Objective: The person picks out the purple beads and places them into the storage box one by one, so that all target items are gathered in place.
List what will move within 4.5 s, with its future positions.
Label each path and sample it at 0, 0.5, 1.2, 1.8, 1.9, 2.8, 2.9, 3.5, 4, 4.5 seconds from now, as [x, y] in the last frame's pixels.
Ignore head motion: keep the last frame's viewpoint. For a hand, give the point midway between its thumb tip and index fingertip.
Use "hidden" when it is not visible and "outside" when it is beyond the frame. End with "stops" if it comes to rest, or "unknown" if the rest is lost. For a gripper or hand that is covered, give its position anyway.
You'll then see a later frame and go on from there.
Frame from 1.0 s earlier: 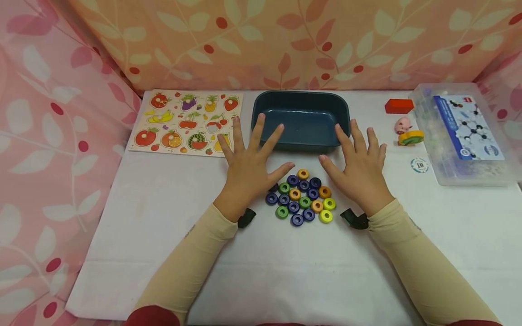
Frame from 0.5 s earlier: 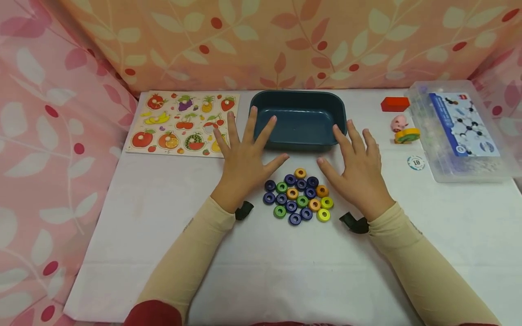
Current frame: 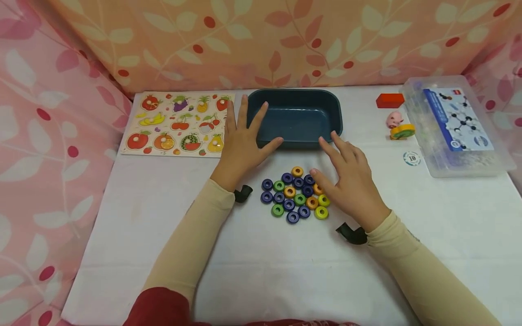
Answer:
purple ring bead: [309, 179] [309, 179] [311, 175] [307, 160] [306, 145] [273, 109] [274, 110] [274, 114] stops
left hand: [273, 121] [267, 121] [261, 120] stops
right hand: [315, 156] [308, 175] [307, 175] [305, 160] [304, 147] [273, 106] [274, 106] [293, 136] [299, 185] [297, 185]

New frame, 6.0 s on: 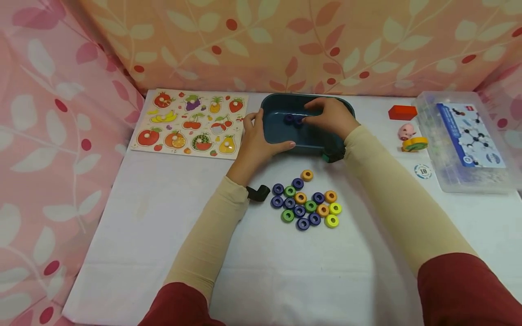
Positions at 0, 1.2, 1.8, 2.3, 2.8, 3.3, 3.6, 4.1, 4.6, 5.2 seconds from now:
purple ring bead: [298, 184] [298, 184] [314, 139] [315, 109] [312, 116] stops
purple ring bead: [318, 197] [318, 197] [318, 197] [318, 197] [318, 197] [318, 197] [318, 197] [318, 196] [320, 177] [315, 118]
right hand: [304, 113] [297, 186] [312, 141] [312, 109] [313, 110] [322, 144] [321, 190] [317, 199] [318, 178] [313, 119]

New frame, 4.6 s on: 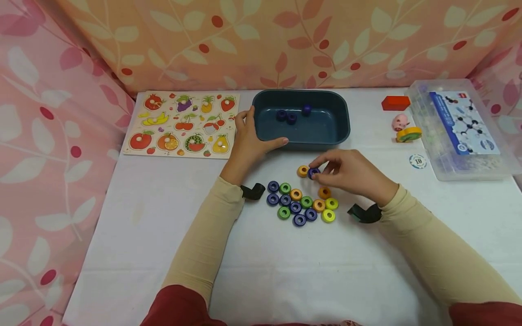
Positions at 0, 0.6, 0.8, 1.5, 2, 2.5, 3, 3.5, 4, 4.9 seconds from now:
purple ring bead: [314, 173] [307, 113] [304, 119] stops
purple ring bead: [311, 215] [311, 215] [311, 215] [311, 215] [311, 215] [311, 215] [310, 216] [321, 125] [315, 110] [317, 117]
right hand: [312, 174] [305, 115] [303, 115] [304, 145] [313, 220] [310, 222] [309, 219] [320, 127] [314, 109] [302, 171]

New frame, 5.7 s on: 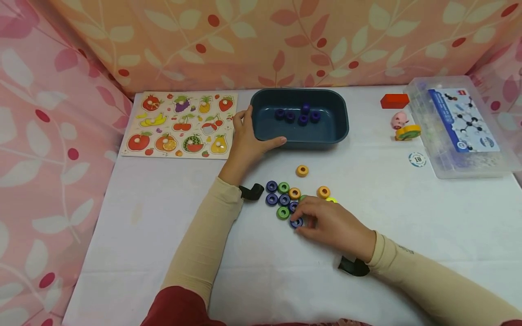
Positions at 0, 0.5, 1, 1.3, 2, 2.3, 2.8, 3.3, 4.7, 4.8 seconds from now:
purple ring bead: [297, 222] [296, 221] [304, 115] [302, 104] [297, 110] stops
purple ring bead: [294, 206] [294, 206] [294, 206] [294, 206] [294, 206] [294, 206] [294, 206] [294, 206] [296, 123] [296, 130]
right hand: [294, 229] [295, 223] [302, 117] [298, 103] [300, 99] [303, 118] [296, 204] [292, 213] [296, 121] [296, 121]

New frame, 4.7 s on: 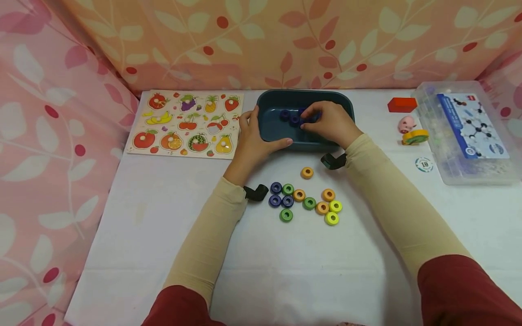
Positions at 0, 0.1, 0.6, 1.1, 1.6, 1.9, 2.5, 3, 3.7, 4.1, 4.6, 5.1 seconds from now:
purple ring bead: [287, 202] [287, 202] [287, 202] [287, 203] [287, 205] [295, 174] [318, 123] [317, 126] stops
purple ring bead: [276, 187] [276, 187] [276, 187] [276, 187] [276, 187] [276, 187] [276, 187] [276, 187] [276, 187] [275, 188] [289, 158] [286, 120]
right hand: [302, 122] [302, 122] [293, 176] [286, 207] [287, 206] [295, 177] [316, 124] [315, 125] [277, 188] [274, 190] [288, 160] [284, 120]

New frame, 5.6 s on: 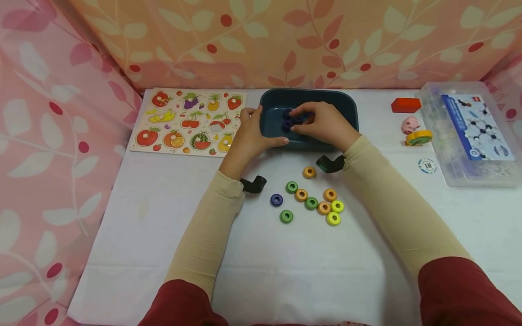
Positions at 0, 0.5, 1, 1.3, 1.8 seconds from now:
purple ring bead: [277, 199] [277, 199] [275, 200] [277, 201] [305, 127]
right hand: [291, 123] [278, 190] [272, 203] [273, 205] [301, 132]

